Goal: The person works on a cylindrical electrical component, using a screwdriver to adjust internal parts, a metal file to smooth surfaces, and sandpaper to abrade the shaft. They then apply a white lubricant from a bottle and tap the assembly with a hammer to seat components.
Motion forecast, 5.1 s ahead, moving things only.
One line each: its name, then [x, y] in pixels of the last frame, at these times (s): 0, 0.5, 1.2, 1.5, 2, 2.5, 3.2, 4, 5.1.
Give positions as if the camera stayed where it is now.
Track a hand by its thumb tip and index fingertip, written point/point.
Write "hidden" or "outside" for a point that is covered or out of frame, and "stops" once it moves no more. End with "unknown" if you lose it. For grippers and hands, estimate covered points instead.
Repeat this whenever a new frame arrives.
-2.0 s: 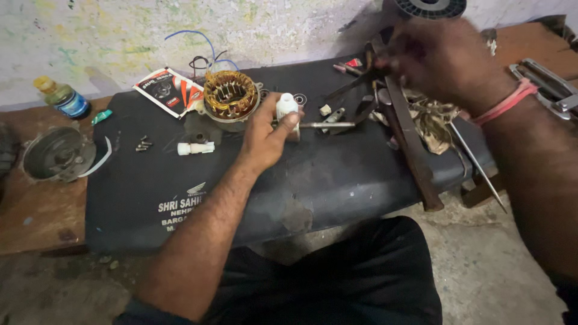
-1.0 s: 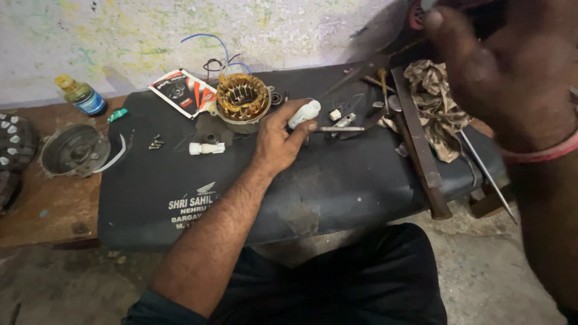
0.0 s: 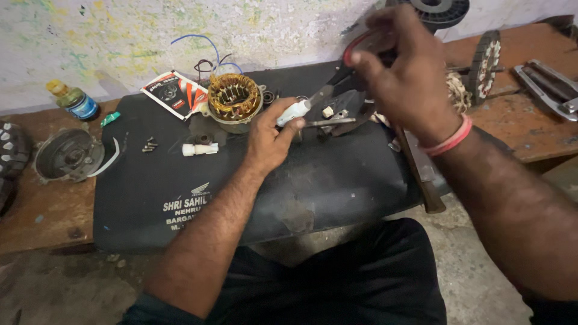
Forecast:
red-handled scissors: [336, 83] [384, 94] [350, 102] [349, 101] [345, 70] [337, 72] [350, 104] [370, 80] [377, 103]
small white plastic bottle: [293, 112] [275, 105] [275, 107] stops
left hand: [302, 120]/[297, 102] [285, 108]/[283, 101] [283, 109]/[281, 102] [283, 110]/[281, 102] [288, 115]/[285, 102] stops
right hand: [354, 54]/[373, 23] [427, 77]/[445, 60] [369, 78]/[394, 60] [372, 78]/[394, 57] [384, 36]/[398, 17] [358, 39]/[377, 9] [381, 86]/[400, 69] [415, 65]/[441, 41] [414, 91]/[432, 74]

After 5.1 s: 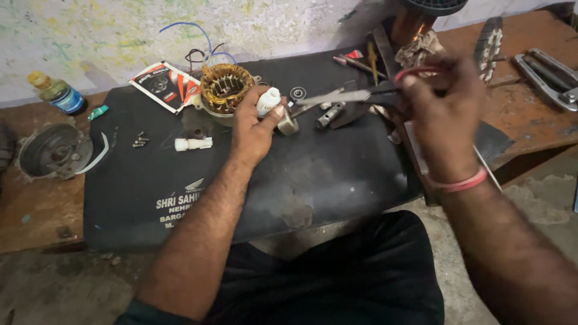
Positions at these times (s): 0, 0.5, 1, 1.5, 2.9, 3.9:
red-handled scissors: [375, 93] [355, 99] [361, 73] [302, 89] [362, 105] [400, 68]
right hand: [413, 79]/[431, 61] [377, 86]/[399, 68] [403, 57]/[429, 32] [311, 78]/[317, 51] [396, 95]/[411, 77] [441, 68]/[459, 44]

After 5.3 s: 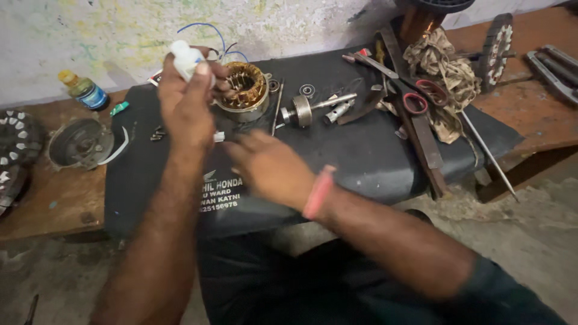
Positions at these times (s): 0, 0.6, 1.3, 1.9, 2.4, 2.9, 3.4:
small white plastic bottle: [190, 62] [168, 79] [276, 126] stops
white nozzle cap: [217, 137] [220, 134] [267, 122] [272, 118] [282, 120] [289, 122] [293, 122]
left hand: [201, 65]/[199, 53] [188, 86]/[171, 67] [285, 133]/[284, 115] stops
right hand: [240, 173]/[232, 151] [232, 151]/[223, 125] [304, 115]/[290, 109] [297, 116]/[292, 98] [287, 119]/[296, 101] [296, 117]/[313, 104] [303, 123]/[307, 112]

